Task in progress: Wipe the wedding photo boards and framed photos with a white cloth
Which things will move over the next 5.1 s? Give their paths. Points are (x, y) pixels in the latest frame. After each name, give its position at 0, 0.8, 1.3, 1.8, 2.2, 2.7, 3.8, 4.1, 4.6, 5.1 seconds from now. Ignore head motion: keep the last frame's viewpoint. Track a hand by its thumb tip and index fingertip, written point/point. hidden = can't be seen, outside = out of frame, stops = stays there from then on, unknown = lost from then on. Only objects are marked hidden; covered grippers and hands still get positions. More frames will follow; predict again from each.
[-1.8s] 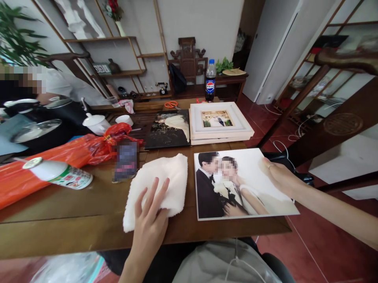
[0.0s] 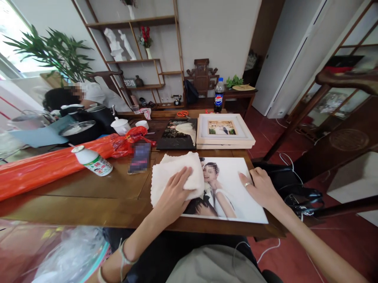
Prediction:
white cloth: (178, 178) (175, 176) (179, 159) (192, 195) (187, 163) (194, 193) (180, 164) (194, 189) (181, 168) (195, 206)
white wedding photo board: (219, 187) (215, 183) (213, 184) (212, 184) (212, 184) (211, 185) (206, 180) stops
left hand: (188, 194)/(195, 192) (176, 194)/(190, 192) (181, 174)/(190, 173) (199, 227)/(204, 222) (195, 172)/(196, 168) (194, 224)/(205, 222) (190, 174)/(195, 166) (202, 213)/(211, 209) (190, 180)/(198, 172) (200, 237)/(215, 233)
right hand: (241, 174)/(248, 181) (235, 181)/(230, 174) (230, 181)/(225, 174) (229, 181)/(224, 170) (229, 182)/(224, 171) (228, 180)/(223, 171) (225, 180)/(221, 166) stops

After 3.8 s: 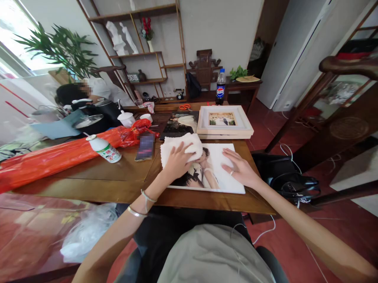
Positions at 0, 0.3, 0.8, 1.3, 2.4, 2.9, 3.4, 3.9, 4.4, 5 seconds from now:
white cloth: (181, 152) (194, 173) (183, 155) (194, 186) (200, 168) (217, 149) (201, 163) (200, 169) (204, 185) (187, 168)
left hand: (191, 160)/(195, 154) (201, 193)/(209, 191) (191, 166)/(198, 159) (198, 210)/(211, 208) (212, 187)/(221, 182) (232, 152)/(230, 153) (210, 169)/(216, 163) (215, 184)/(219, 177) (216, 207)/(221, 203) (193, 183)/(203, 183)

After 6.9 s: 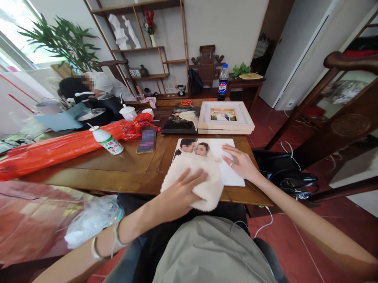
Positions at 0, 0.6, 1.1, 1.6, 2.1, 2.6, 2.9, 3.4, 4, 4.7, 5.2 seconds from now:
white cloth: (193, 181) (185, 148) (195, 163) (195, 168) (194, 144) (213, 184) (197, 152) (220, 189) (216, 140) (181, 148) (178, 145)
left hand: (189, 198)/(201, 201) (191, 159)/(196, 157) (202, 179)/(205, 178) (205, 186)/(210, 182) (207, 150)/(209, 145) (227, 206)/(226, 199) (212, 160)/(214, 153) (240, 206)/(240, 196) (221, 146)/(224, 148) (188, 161)/(190, 160) (188, 154)/(188, 153)

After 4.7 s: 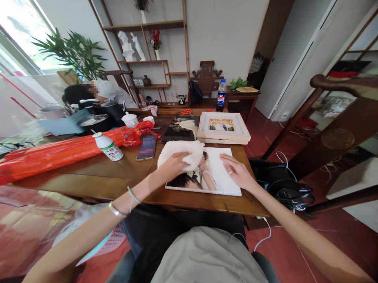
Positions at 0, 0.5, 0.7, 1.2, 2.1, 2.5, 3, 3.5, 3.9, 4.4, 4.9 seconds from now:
white cloth: (180, 156) (178, 153) (177, 152) (178, 153) (180, 161) (182, 164) (183, 160) (186, 174) (184, 152) (192, 166) (205, 176)
left hand: (186, 169)/(189, 168) (187, 162)/(187, 161) (188, 160)/(188, 158) (188, 164)/(190, 161) (188, 174)/(191, 174) (182, 179)/(190, 178) (183, 171)/(191, 171) (186, 190)/(196, 189) (190, 162)/(194, 159) (202, 181)/(205, 176) (219, 192)/(218, 186)

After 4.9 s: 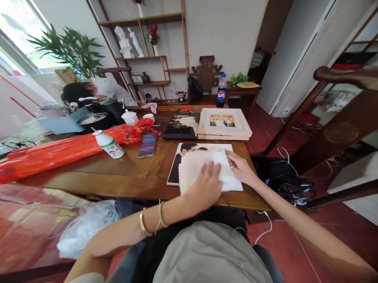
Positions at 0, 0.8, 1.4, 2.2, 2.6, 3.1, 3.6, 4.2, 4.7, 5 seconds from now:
white cloth: (207, 172) (208, 177) (213, 147) (191, 179) (182, 147) (192, 174) (183, 150) (190, 158) (209, 182) (202, 163)
left hand: (220, 188)/(219, 182) (223, 187)/(222, 185) (225, 150)/(224, 149) (195, 199)/(196, 198) (182, 154)/(181, 158) (192, 192)/(201, 191) (191, 160)/(194, 155) (200, 169)/(202, 164) (225, 201)/(223, 195) (214, 177)/(213, 174)

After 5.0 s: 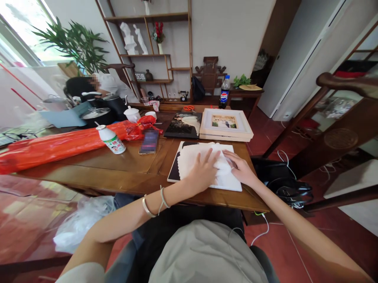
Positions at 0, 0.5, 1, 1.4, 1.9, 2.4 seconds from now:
white cloth: (203, 162) (213, 188) (185, 153) (195, 177) (192, 170) (188, 150)
left hand: (214, 177)/(214, 174) (232, 205)/(234, 198) (194, 166)/(196, 164) (204, 200)/(205, 198) (202, 191)/(203, 189) (195, 159)/(197, 157)

